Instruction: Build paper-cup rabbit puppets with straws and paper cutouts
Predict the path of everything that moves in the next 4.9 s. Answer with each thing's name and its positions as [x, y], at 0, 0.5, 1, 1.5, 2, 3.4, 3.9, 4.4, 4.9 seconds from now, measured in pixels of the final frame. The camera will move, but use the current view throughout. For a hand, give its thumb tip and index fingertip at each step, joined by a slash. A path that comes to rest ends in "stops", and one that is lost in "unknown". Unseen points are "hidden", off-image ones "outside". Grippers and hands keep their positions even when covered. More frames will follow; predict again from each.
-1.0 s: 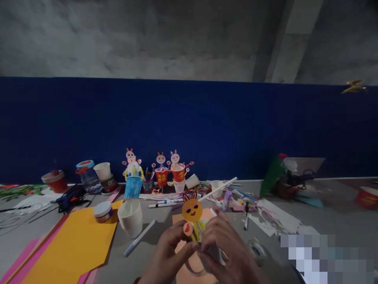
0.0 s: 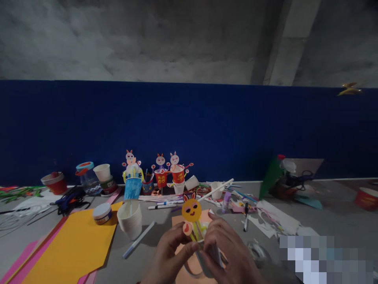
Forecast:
white paper-cup puppet with yellow rabbit head: [198, 232] [198, 232] [197, 233] [197, 235] [198, 240] stops
long white straw: [214, 191] [214, 190] [212, 189] [212, 189] [221, 195] [228, 202] [230, 202] [233, 205] [233, 203]
left hand: [199, 242]/[196, 250] [198, 244]/[198, 249] [195, 245]/[196, 247] [194, 248]/[197, 241] [194, 255]/[194, 243] [196, 249]/[198, 260] [200, 254]/[201, 258] [198, 252]/[198, 258] [196, 254]/[199, 244]
right hand: [207, 245]/[209, 256] [206, 242]/[207, 253] [206, 242]/[205, 249] [208, 243]/[204, 251] [212, 244]/[206, 241] [207, 249]/[202, 253] [203, 255]/[206, 260] [203, 254]/[206, 260] [205, 248]/[204, 251]

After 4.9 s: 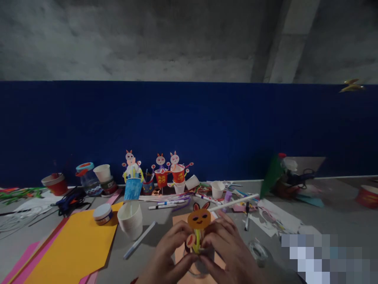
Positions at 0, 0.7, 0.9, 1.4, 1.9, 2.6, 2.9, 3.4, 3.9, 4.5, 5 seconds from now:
white paper-cup puppet with yellow rabbit head: [198, 240] [195, 235] [192, 236] [191, 237] [191, 244] [190, 243] [187, 243] [192, 247] [186, 248] [186, 245] [187, 248]
long white straw: [233, 203] [213, 191] [207, 194] [207, 201] [209, 210] [198, 196] [210, 202] [230, 219] [224, 200] [202, 198] [217, 205]
left hand: [196, 255]/[199, 245] [181, 248]/[181, 225] [181, 245]/[182, 227] [182, 243]/[186, 229] [178, 256]/[179, 244] [192, 253]/[187, 220] [189, 247]/[186, 225] [196, 258]/[193, 235] [184, 262]/[190, 245] [186, 256]/[191, 237] [187, 257]/[187, 233]
right hand: [205, 249]/[204, 252] [201, 266]/[218, 214] [208, 262]/[218, 214] [218, 239]/[218, 215] [209, 234]/[207, 234] [207, 234]/[206, 233] [210, 234]/[208, 233] [221, 218]/[217, 218] [222, 198]/[219, 200] [204, 201]/[201, 199] [206, 244]/[206, 249]

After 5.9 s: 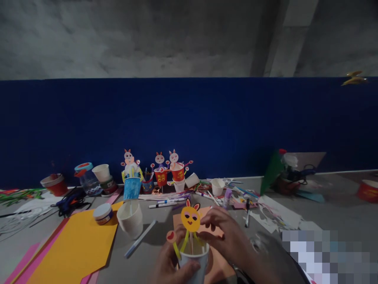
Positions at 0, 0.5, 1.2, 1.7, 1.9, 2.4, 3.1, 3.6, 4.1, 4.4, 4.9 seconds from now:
white paper-cup puppet with yellow rabbit head: [193, 248] [195, 250] [198, 252] [199, 254] [198, 254] [198, 256] [194, 254] [193, 252] [190, 247] [190, 247] [192, 249]
right hand: [201, 231]/[203, 228] [217, 226]/[211, 226] [196, 243]/[196, 231] [196, 241]/[197, 236] [197, 242]/[196, 234] [194, 245]/[191, 237] [192, 243]/[191, 230] [198, 233]/[192, 226] [208, 254]/[207, 248] [208, 248]/[208, 247] [207, 249]/[202, 247]

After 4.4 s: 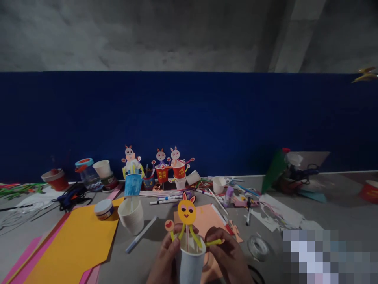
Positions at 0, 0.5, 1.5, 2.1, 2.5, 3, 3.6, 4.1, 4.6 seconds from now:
white paper-cup puppet with yellow rabbit head: [191, 245] [193, 247] [192, 247] [192, 238] [193, 232] [195, 230] [193, 229] stops
left hand: [182, 237]/[188, 232] [184, 240]/[188, 233] [184, 263]/[190, 236] [179, 246]/[179, 218] [195, 247]/[203, 239] [195, 241]/[203, 247] [192, 238]/[198, 247] [191, 238]/[197, 247] [192, 241]/[197, 250]
right hand: [209, 246]/[209, 244] [208, 247]/[203, 245] [206, 248]/[204, 246] [204, 242]/[207, 245] [202, 242]/[207, 244] [203, 245]/[205, 245] [215, 237]/[214, 239] [219, 247]/[211, 250] [215, 248]/[211, 250]

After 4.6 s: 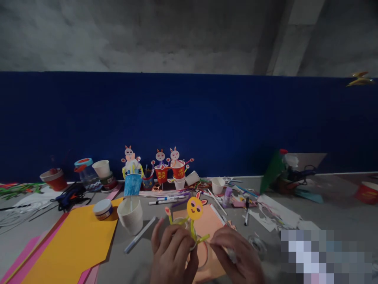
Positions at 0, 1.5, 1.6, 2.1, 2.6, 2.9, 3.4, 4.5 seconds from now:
right hand: [214, 246]/[209, 249] [208, 234]/[207, 237] [207, 233]/[209, 242] [204, 233]/[211, 241] [203, 233]/[205, 229] [209, 230]/[208, 225] [210, 235]/[203, 236] [217, 257]/[209, 257]

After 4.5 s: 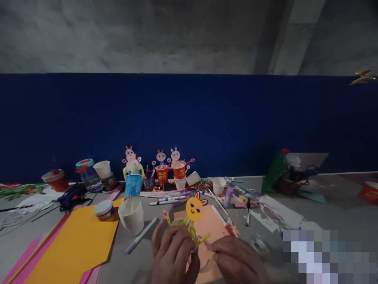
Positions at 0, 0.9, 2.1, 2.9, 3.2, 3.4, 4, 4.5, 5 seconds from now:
white paper-cup puppet with yellow rabbit head: [190, 230] [191, 231] [192, 232] [192, 231] [191, 230] [191, 230] [189, 230] [183, 235] [186, 235]
left hand: [192, 240]/[197, 252] [192, 241]/[199, 250] [195, 243]/[201, 253] [194, 242]/[200, 252] [192, 241]/[198, 249] [192, 240]/[197, 248] [187, 242]/[194, 246] [184, 249]/[189, 248] [187, 246]/[192, 242]
right hand: [218, 258]/[210, 258] [214, 239]/[214, 232] [208, 233]/[213, 244] [204, 237]/[209, 238] [203, 251]/[202, 233] [206, 247]/[201, 241] [206, 248]/[198, 235] [262, 261]/[257, 249] [262, 254]/[256, 247]

